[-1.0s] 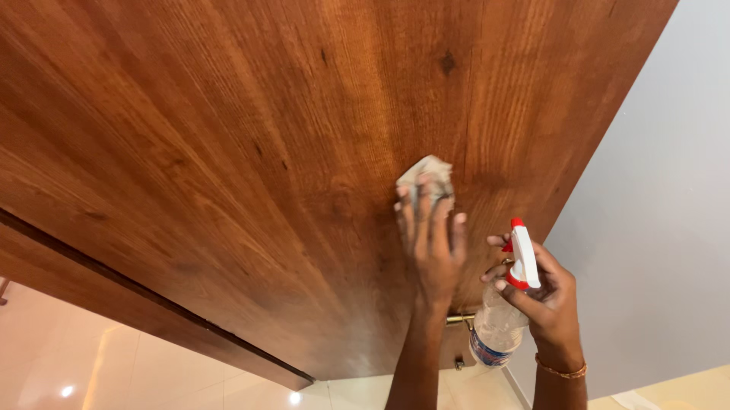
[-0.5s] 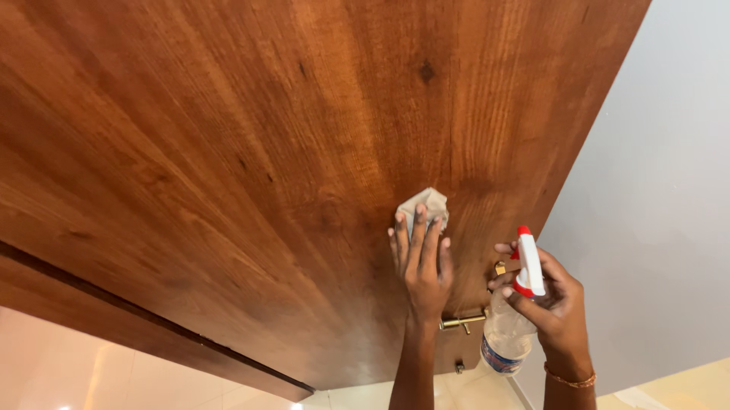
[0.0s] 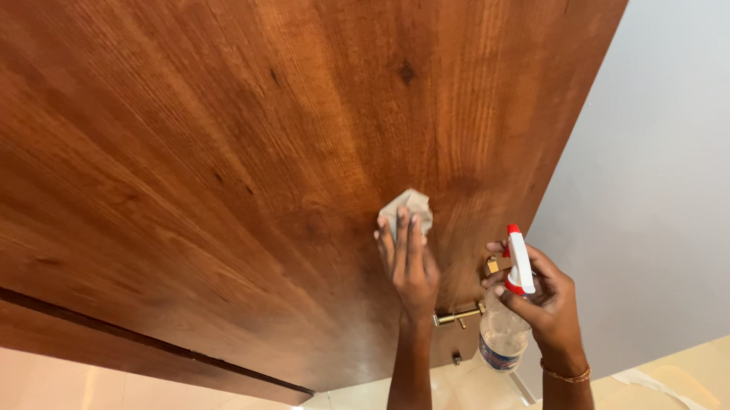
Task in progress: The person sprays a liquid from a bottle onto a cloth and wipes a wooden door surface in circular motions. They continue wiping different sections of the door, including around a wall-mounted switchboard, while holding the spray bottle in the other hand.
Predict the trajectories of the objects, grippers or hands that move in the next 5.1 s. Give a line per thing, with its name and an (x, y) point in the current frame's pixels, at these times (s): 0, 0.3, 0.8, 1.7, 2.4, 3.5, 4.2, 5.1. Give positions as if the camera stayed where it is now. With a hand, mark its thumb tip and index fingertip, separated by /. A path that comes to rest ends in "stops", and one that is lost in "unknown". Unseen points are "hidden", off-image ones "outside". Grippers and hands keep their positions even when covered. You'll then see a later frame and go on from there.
white cleaning cloth: (406, 212) (449, 219) (451, 210) (372, 225) (381, 199) (379, 234) (368, 228) (382, 190)
clear spray bottle with red and white trigger: (509, 305) (509, 306) (506, 298) (511, 303) (506, 301) (519, 293) (521, 293) (513, 304)
left hand: (420, 240)/(417, 218) (446, 244)/(457, 220) (449, 238)/(459, 217) (384, 254)/(387, 231) (392, 232)/(397, 208) (390, 259)/(393, 237) (377, 254)/(379, 233) (394, 217)/(399, 199)

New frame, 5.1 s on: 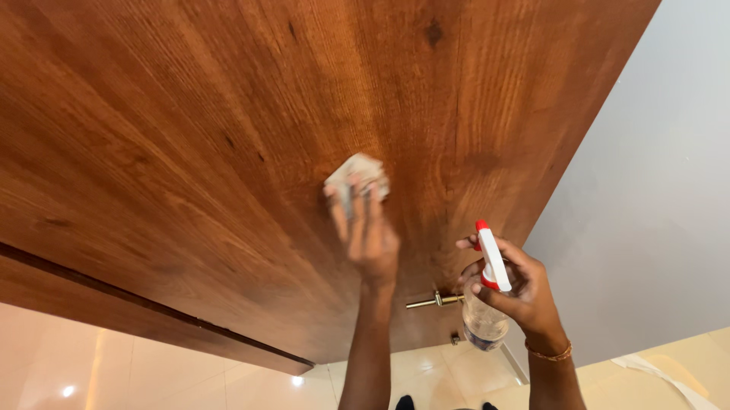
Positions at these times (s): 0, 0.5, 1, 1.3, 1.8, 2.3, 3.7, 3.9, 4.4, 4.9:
white cleaning cloth: (357, 179) (360, 248) (413, 219) (341, 245) (397, 239) (316, 185) (359, 288) (376, 249) (483, 170) (390, 190)
clear spray bottle with red and white trigger: (487, 293) (487, 292) (481, 295) (481, 302) (477, 303) (477, 305) (493, 329) (515, 306) (526, 295) (524, 300)
left hand: (370, 207)/(373, 187) (363, 266)/(370, 245) (413, 244)/(418, 226) (350, 265)/(354, 248) (403, 259)/(408, 244) (343, 202)/(346, 190) (365, 306)/(363, 300) (380, 270)/(380, 258) (495, 212)/(494, 185) (423, 223)/(408, 199)
right hand: (473, 288)/(475, 237) (474, 283)/(477, 236) (468, 290)/(472, 237) (465, 296)/(467, 246) (462, 300)/(462, 248) (463, 298)/(462, 247) (476, 321)/(471, 281) (511, 292)/(518, 246) (524, 278)/(529, 235) (517, 281)/(522, 240)

